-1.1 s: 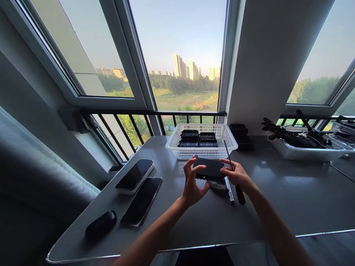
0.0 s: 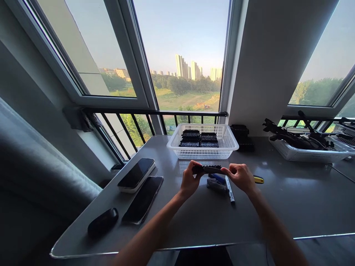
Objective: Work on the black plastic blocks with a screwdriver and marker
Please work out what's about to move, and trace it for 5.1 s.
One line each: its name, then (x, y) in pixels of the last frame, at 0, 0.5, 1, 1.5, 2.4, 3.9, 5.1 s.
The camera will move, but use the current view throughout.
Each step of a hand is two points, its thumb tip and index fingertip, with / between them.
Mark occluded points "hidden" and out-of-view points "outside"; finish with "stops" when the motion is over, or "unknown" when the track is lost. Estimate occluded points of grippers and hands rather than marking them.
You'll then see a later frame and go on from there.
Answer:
black plastic block: (207, 170) (207, 168) (209, 172) (204, 168) (208, 170) hidden (193, 164)
flat file with yellow-black handle: (240, 176) (241, 173) (239, 175) (244, 174) (239, 175) (230, 165) (240, 177)
right hand: (222, 169)/(232, 177) (223, 169)/(233, 177) (222, 170)/(232, 177) (227, 168)/(238, 175) (221, 172)/(232, 178) (224, 166)/(226, 163) (231, 172)/(230, 171)

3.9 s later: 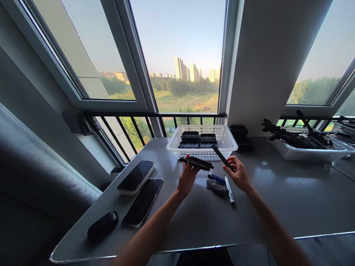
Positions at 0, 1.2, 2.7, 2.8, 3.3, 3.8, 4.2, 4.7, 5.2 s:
black plastic block: hidden (192, 165) (197, 146) (199, 139) (203, 133) (205, 139) (204, 140) (193, 136) (196, 139)
flat file with yellow-black handle: (229, 166) (240, 177) (237, 171) stops
gray folded sanding pad: (217, 188) (217, 188) (229, 140) (229, 130) (223, 125) (218, 127) (219, 126) (209, 136) (210, 137)
right hand: (223, 167)/(225, 164) (231, 172)/(230, 172) (230, 135)/(226, 141) (228, 128)/(226, 133) (223, 123)/(222, 127) (217, 126)/(218, 129) (217, 127)/(216, 129) (206, 140)/(202, 139) (209, 142)/(204, 139)

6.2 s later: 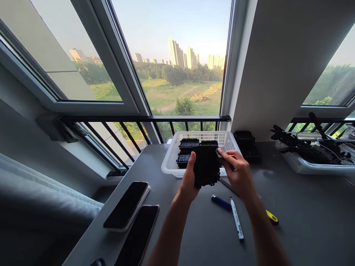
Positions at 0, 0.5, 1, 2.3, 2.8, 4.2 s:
black plastic block: (206, 166) (202, 164) (200, 165) (199, 162) (208, 166) (215, 170)
gray folded sanding pad: (224, 158) (227, 159) (221, 174) (218, 163) (231, 155) (232, 161)
left hand: (194, 152)/(207, 150) (190, 151)/(203, 148) (190, 152)/(203, 150) (185, 153)/(198, 146) (196, 152)/(210, 149) (209, 160)/(218, 157)
right hand: (224, 160)/(218, 149) (225, 160)/(218, 149) (219, 174)/(209, 171) (222, 168)/(210, 161) (231, 158)/(223, 145) (227, 158)/(227, 158)

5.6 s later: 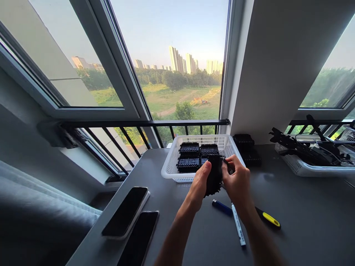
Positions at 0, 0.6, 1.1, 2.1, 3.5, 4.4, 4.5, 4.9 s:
black plastic block: (214, 174) (209, 173) (209, 174) (206, 172) (199, 165) (212, 175) (207, 167) (201, 169)
gray folded sanding pad: (229, 166) (224, 169) (218, 172) (219, 170) (205, 185) (219, 171) (213, 178) (223, 169)
left hand: (209, 162)/(218, 161) (197, 159)/(208, 158) (201, 160)/(213, 159) (197, 157)/(211, 157) (186, 157)/(203, 153) (203, 161)/(214, 155) (197, 159)/(209, 154) (188, 155)/(201, 149)
right hand: (223, 164)/(222, 165) (217, 168)/(216, 170) (217, 171)/(211, 166) (216, 172)/(209, 163) (205, 187)/(193, 182) (214, 173)/(206, 162) (212, 179)/(200, 170) (221, 169)/(214, 161)

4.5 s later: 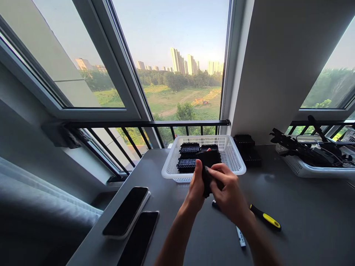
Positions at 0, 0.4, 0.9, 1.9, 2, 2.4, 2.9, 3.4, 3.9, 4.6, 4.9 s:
black plastic block: (207, 167) (201, 169) (203, 168) (202, 169) (210, 174) (195, 166) (202, 168) (200, 169) (206, 176) (209, 179) (210, 179)
gray folded sanding pad: (213, 178) (223, 169) (207, 178) (221, 169) (219, 165) (208, 188) (207, 182) (223, 176) (229, 167) stops
left hand: (197, 159)/(209, 154) (188, 155)/(201, 150) (197, 160)/(205, 155) (192, 159)/(204, 156) (203, 160)/(214, 159) (184, 157)/(197, 152) (192, 159)/(208, 158) (197, 158)/(201, 157) (204, 162)/(201, 157) (213, 168)/(207, 160) (213, 166)/(207, 159)
right hand: (212, 179)/(201, 170) (221, 169)/(214, 161) (207, 182)/(193, 173) (222, 171)/(211, 160) (221, 170)/(213, 153) (211, 184)/(197, 187) (211, 183)/(195, 179) (221, 175)/(213, 174) (227, 161)/(227, 163) (225, 160)/(228, 165) (223, 164)/(229, 166)

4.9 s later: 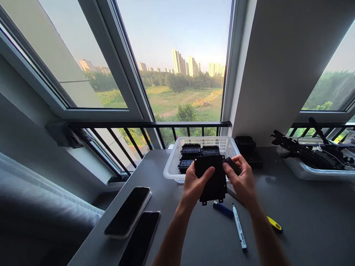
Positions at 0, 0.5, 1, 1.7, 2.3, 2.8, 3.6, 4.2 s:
black plastic block: (211, 180) (211, 183) (190, 169) (215, 183) (213, 183) (207, 178) (207, 176) (211, 181)
gray folded sanding pad: (232, 166) (235, 170) (220, 182) (234, 168) (227, 170) (217, 171) (229, 167) (220, 169)
left hand: (215, 167)/(209, 160) (215, 174)/(208, 165) (188, 157)/(183, 153) (216, 169)/(214, 165) (216, 169)/(212, 169) (205, 163)/(204, 162) (203, 160)/(204, 158) (207, 163)/(209, 167)
right hand: (224, 164)/(230, 167) (226, 166)/(234, 173) (215, 182)/(220, 186) (231, 164)/(227, 159) (227, 169)/(220, 159) (218, 173)/(209, 164) (230, 170)/(222, 157) (220, 173)/(211, 161)

